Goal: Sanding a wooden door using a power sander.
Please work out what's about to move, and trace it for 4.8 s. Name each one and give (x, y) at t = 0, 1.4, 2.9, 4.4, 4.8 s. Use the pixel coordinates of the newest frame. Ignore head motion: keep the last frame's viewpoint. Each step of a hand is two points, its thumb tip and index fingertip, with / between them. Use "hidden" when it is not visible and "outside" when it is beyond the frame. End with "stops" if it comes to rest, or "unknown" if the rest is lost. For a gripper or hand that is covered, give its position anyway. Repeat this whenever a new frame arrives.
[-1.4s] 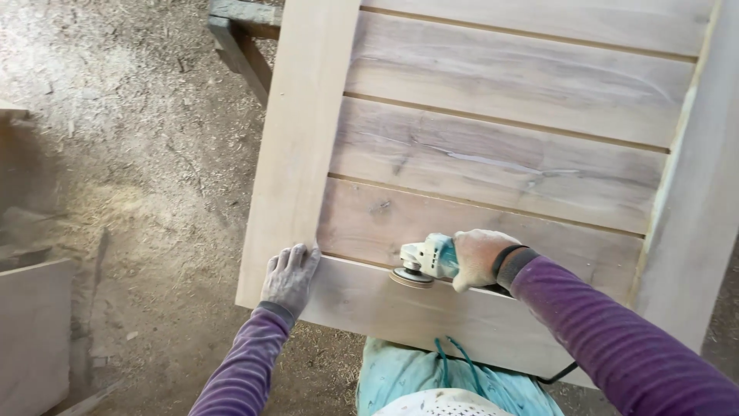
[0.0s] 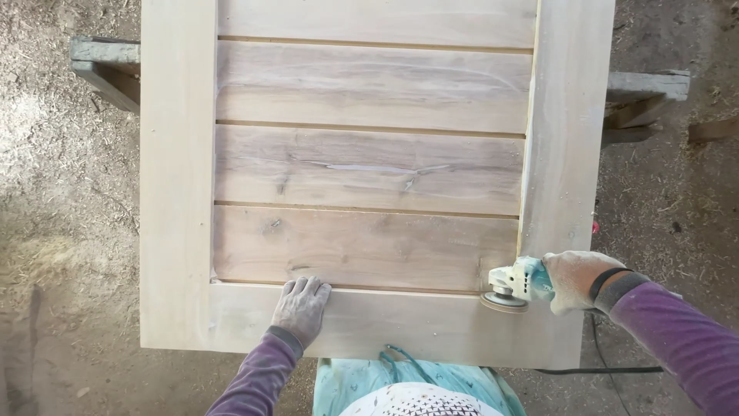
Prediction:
teal and white disc sander: (525, 280) (280, 257) (469, 388) (323, 338) (222, 327)
left hand: (319, 302)/(325, 285) (190, 300)/(185, 281) (216, 338)/(204, 303) (146, 291)/(143, 274) (146, 288)/(142, 270)
right hand: (561, 307)/(556, 275) (300, 285)/(309, 261) (446, 390)/(451, 369) (293, 351)/(326, 355) (201, 349)/(242, 343)

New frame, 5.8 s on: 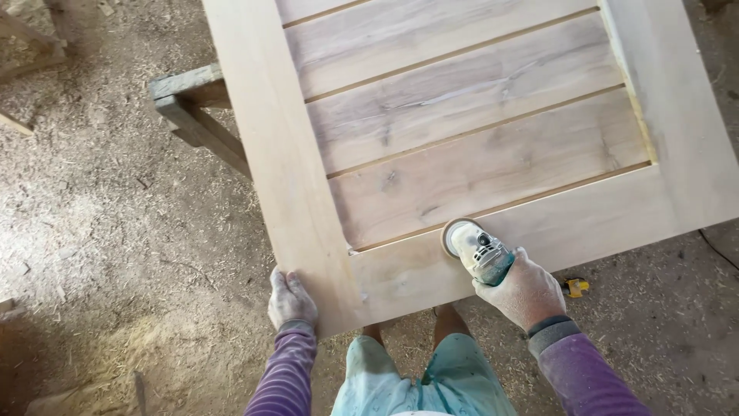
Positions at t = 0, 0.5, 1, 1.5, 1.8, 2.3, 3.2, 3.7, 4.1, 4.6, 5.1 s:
teal and white disc sander: (485, 258) (571, 229) (676, 203) (651, 199) (563, 225) (433, 265) (520, 263) (610, 225) (682, 207) (679, 218) (582, 245)
right hand: (475, 282)/(508, 265) (558, 254)/(593, 238) (649, 224)/(668, 215) (627, 220)/(642, 213) (544, 248)/(567, 237) (420, 290)/(452, 272) (506, 291)/(539, 274) (587, 251)/(621, 238) (654, 229)/(676, 217) (649, 237)/(671, 234) (557, 267)/(577, 254)

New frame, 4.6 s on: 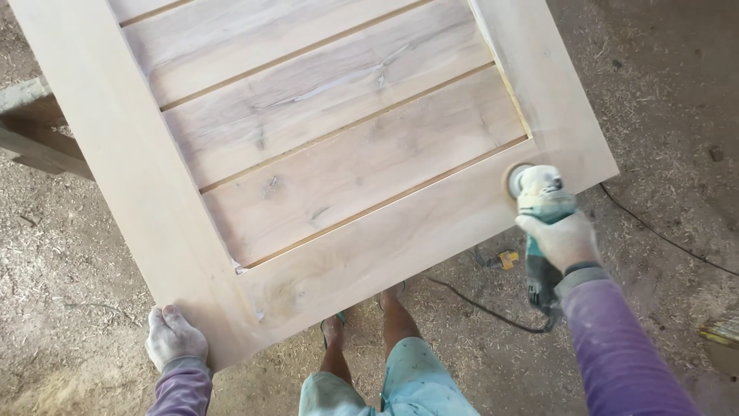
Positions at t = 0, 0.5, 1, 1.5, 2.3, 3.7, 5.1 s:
teal and white disc sander: (546, 201) (459, 242) (338, 302) (287, 349) (481, 235) (502, 240) (330, 348)
left hand: (166, 305)/(171, 310) (159, 309)/(167, 309) (160, 312)/(164, 307) (164, 313)/(167, 306) (171, 300)/(172, 301) (160, 296)/(168, 299) (174, 331)/(182, 322)
right hand: (522, 224)/(543, 216) (437, 268)/(459, 250) (321, 336)/(358, 310) (288, 378)/(315, 347) (463, 263)/(494, 248) (479, 263)/(504, 254) (331, 378)/(352, 349)

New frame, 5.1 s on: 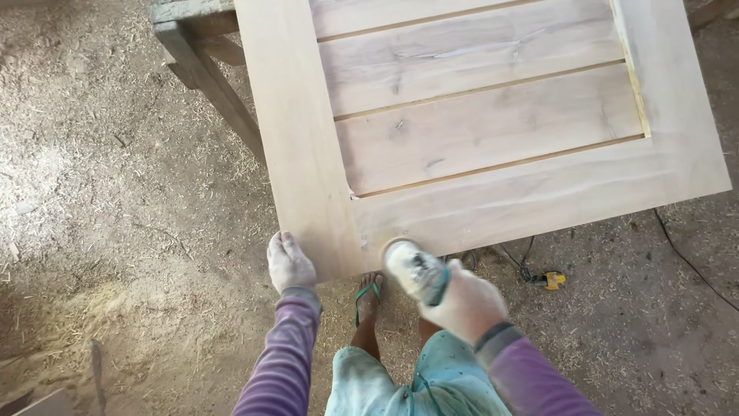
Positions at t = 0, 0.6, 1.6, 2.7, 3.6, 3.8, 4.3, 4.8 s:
teal and white disc sander: (423, 276) (530, 243) (415, 261) (640, 231) (497, 244) (459, 255) (374, 268) (481, 235)
left hand: (280, 234)/(280, 234) (292, 223)/(291, 237) (289, 222)/(288, 235) (281, 227)/(276, 240) stops
right hand: (420, 301)/(442, 282) (520, 269)/(549, 253) (408, 285)/(436, 272) (614, 250)/(634, 247) (481, 263)/(512, 259) (444, 277)/(477, 269) (371, 290)/(400, 274) (468, 260)/(499, 244)

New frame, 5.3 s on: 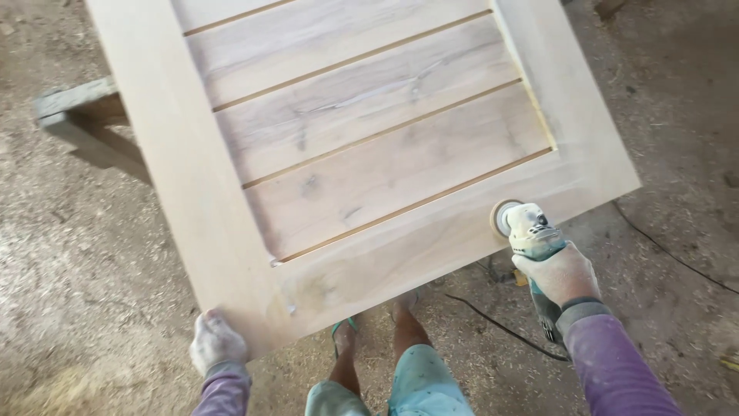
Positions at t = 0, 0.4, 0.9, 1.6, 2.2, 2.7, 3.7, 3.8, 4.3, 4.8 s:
teal and white disc sander: (536, 237) (601, 201) (435, 260) (378, 320) (304, 356) (377, 268) (618, 176) (608, 181) (450, 244) (311, 336)
left hand: (212, 308)/(219, 312) (209, 309)/(213, 313) (204, 310)/(210, 314) (198, 321)/(208, 322) (201, 319)/(213, 313) (284, 302)/(258, 276) (340, 265)/(321, 238) (340, 266)/(322, 240) (325, 269)/(310, 242) (221, 284)/(212, 259)
right hand: (516, 263)/(539, 250) (569, 218)/(599, 224) (421, 283)/(453, 271) (368, 354)/(390, 331) (302, 387)/(332, 356) (361, 301)/(393, 278) (590, 194)/(607, 195) (583, 198)/(600, 201) (435, 265)/(465, 259) (318, 361)/(342, 333)

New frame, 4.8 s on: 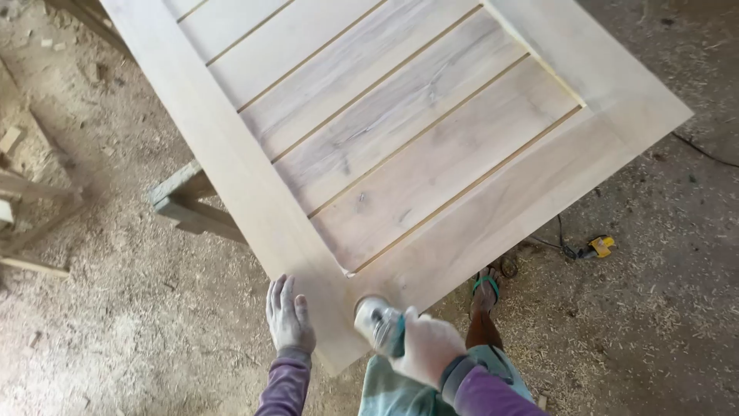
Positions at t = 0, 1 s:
teal and white disc sander: (387, 329) (632, 194)
left hand: (302, 293)/(291, 274) (443, 228)/(428, 222)
right hand: (397, 351)/(414, 324) (623, 221)/(655, 204)

